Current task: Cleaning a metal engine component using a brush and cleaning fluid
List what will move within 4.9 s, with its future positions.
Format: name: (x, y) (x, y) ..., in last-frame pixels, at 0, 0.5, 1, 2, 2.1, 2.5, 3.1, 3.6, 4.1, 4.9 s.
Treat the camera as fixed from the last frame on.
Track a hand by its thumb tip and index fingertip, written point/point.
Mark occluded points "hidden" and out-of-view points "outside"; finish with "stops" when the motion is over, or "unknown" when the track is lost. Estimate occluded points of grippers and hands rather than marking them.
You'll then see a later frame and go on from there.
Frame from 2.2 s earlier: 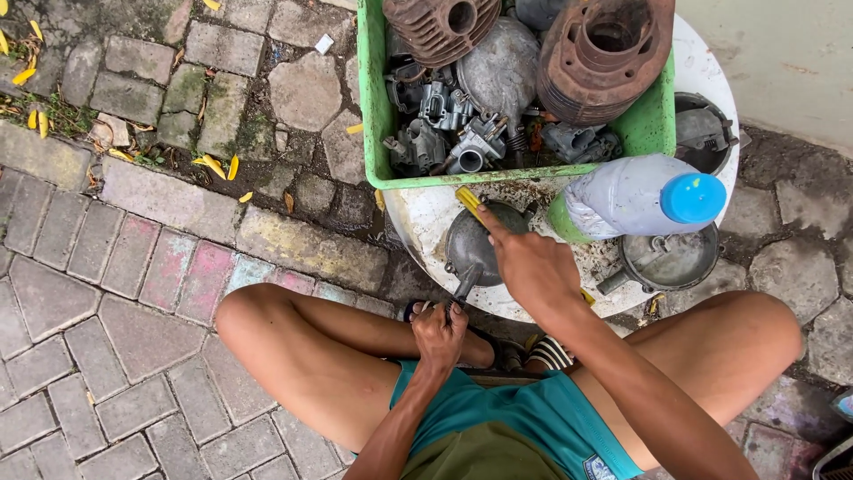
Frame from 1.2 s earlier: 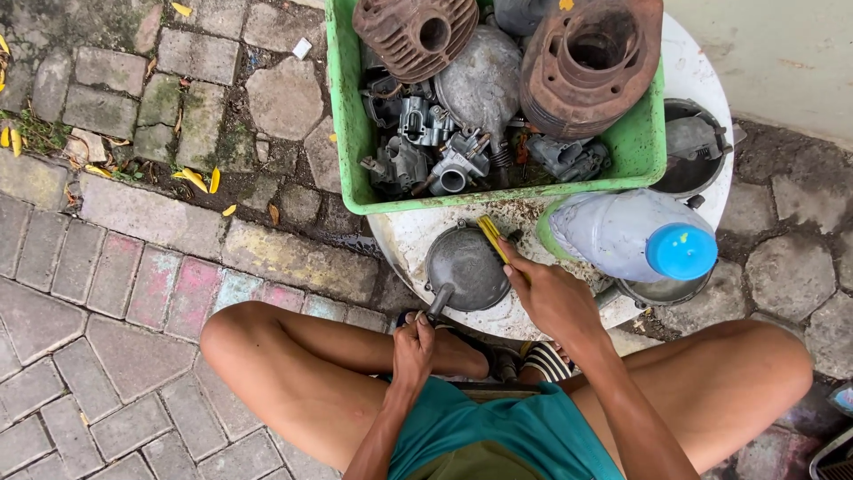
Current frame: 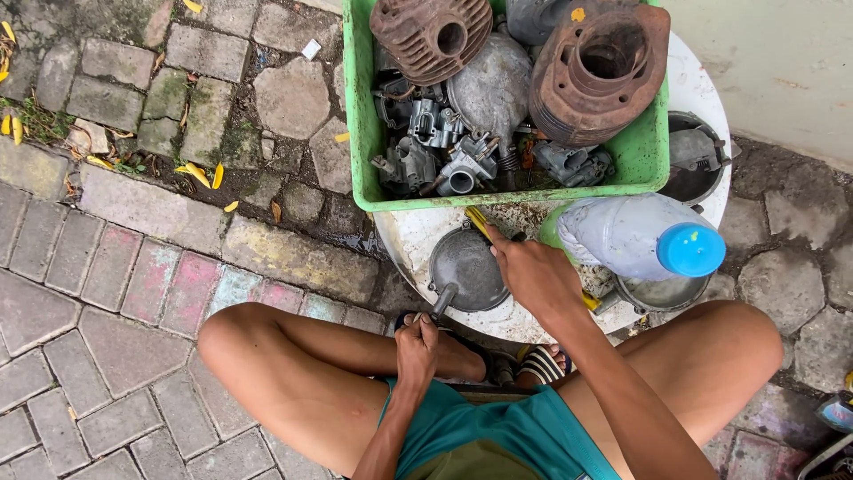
yellow scrubbing brush: (493, 237) (503, 261) (522, 257) (502, 259) (511, 271) (528, 273) (496, 243) (513, 288) (525, 286) (497, 286)
right hand: (499, 254)/(493, 233) (512, 275)/(499, 256) (528, 274)/(517, 255) (525, 285)/(497, 249) (541, 295)/(506, 256) (543, 301)/(527, 258) (511, 274)/(494, 232) (506, 316)/(511, 280) (517, 313)/(525, 279) (498, 308)/(492, 272)

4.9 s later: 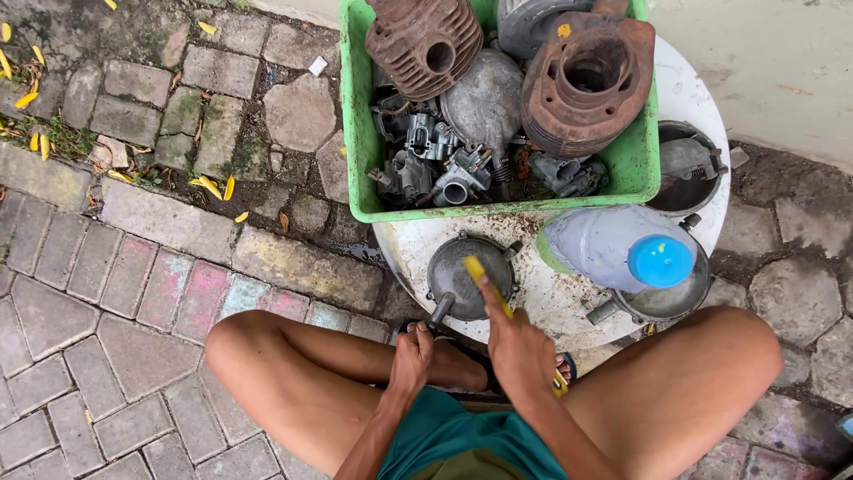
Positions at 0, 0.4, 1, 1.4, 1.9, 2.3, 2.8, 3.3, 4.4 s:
yellow scrubbing brush: (492, 291) (502, 279) (498, 259) (503, 249) (484, 268) (474, 270) (482, 279) (452, 276) (455, 299)
right hand: (493, 312)/(487, 277) (498, 301)/(502, 267) (489, 288)/(497, 257) (498, 276)/(498, 258) (499, 301)/(485, 251) (493, 298)/(478, 249) (488, 299)/(475, 266) (478, 299)/(440, 267) (454, 330)/(449, 294)

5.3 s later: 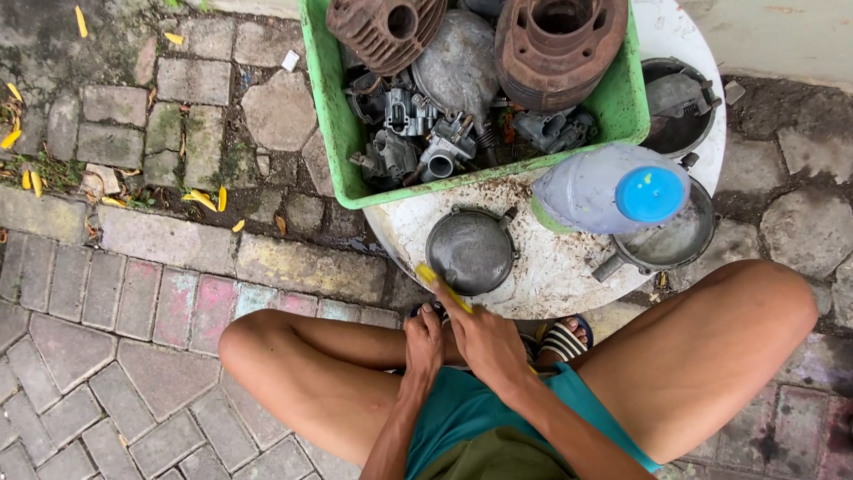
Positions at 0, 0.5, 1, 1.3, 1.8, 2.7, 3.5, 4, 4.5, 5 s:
yellow scrubbing brush: (449, 293) (462, 310) (466, 280) (466, 293) (477, 311) (507, 276) (480, 258) (445, 254) (448, 246) (477, 273)
right hand: (455, 316)/(436, 283) (467, 331)/(448, 305) (471, 303)/(453, 266) (474, 319)/(459, 285) (479, 331)/(468, 300) (501, 297)/(512, 263) (477, 289)/(475, 247) (484, 271)/(436, 237) (464, 263)/(446, 247) (488, 291)/(476, 255)

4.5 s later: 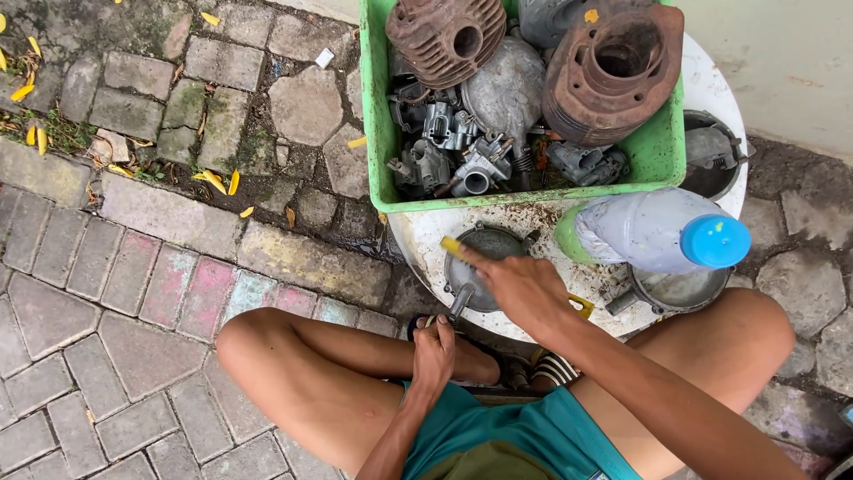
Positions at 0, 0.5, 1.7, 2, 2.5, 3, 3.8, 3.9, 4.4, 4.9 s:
yellow scrubbing brush: (476, 260) (498, 291) (474, 323) (469, 296) (463, 298) (497, 295) (483, 289) (496, 254) (479, 248) (459, 282)
right hand: (490, 279)/(472, 261) (508, 309)/(500, 273) (472, 341)/(468, 308) (465, 321)/(463, 296) (484, 323)/(455, 284) (501, 312)/(488, 277) (500, 308)/(476, 270) (513, 288)/(489, 246) (508, 284)/(472, 235) (499, 302)/(454, 263)

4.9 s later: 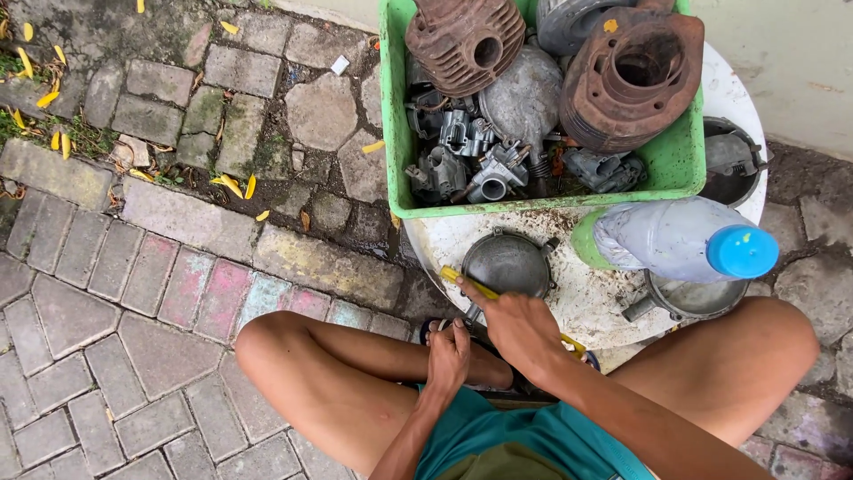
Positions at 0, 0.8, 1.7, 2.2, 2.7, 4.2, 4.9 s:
yellow scrubbing brush: (477, 288) (492, 308) (510, 327) (545, 306) (560, 278) (550, 279) (498, 313)
right hand: (517, 308)/(472, 268) (505, 332)/(491, 291) (512, 345)/(505, 311) (546, 326)/(548, 289) (557, 295)/(558, 261) (536, 302)/(558, 270) (503, 337)/(494, 297)

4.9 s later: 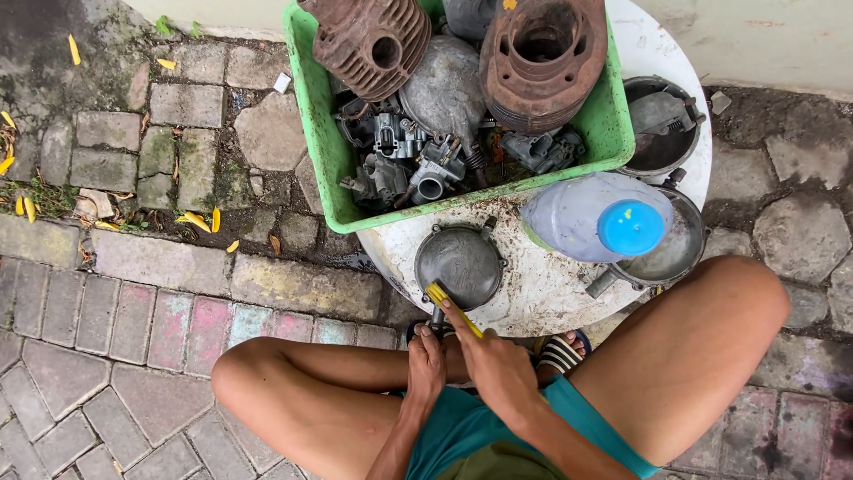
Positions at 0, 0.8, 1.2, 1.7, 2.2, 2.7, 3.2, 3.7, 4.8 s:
yellow scrubbing brush: (457, 313) (454, 299) (453, 288) (464, 304) (478, 314) (477, 308) (490, 280) (433, 285) (444, 300)
left hand: (427, 327)/(435, 350) (427, 325)/(432, 353) (426, 326)/(426, 359) (428, 326)/(430, 360) (428, 328)/(429, 360) (427, 328)/(430, 360) (429, 327)/(432, 360) (426, 325)/(437, 353) (431, 328)/(446, 363)
right hand: (466, 336)/(450, 297) (464, 324)/(445, 287) (478, 316)/(448, 279) (480, 327)/(458, 290) (482, 336)/(474, 302) (476, 333)/(475, 299) (481, 312)/(487, 277) (444, 297)/(433, 271) (460, 304)/(441, 288)

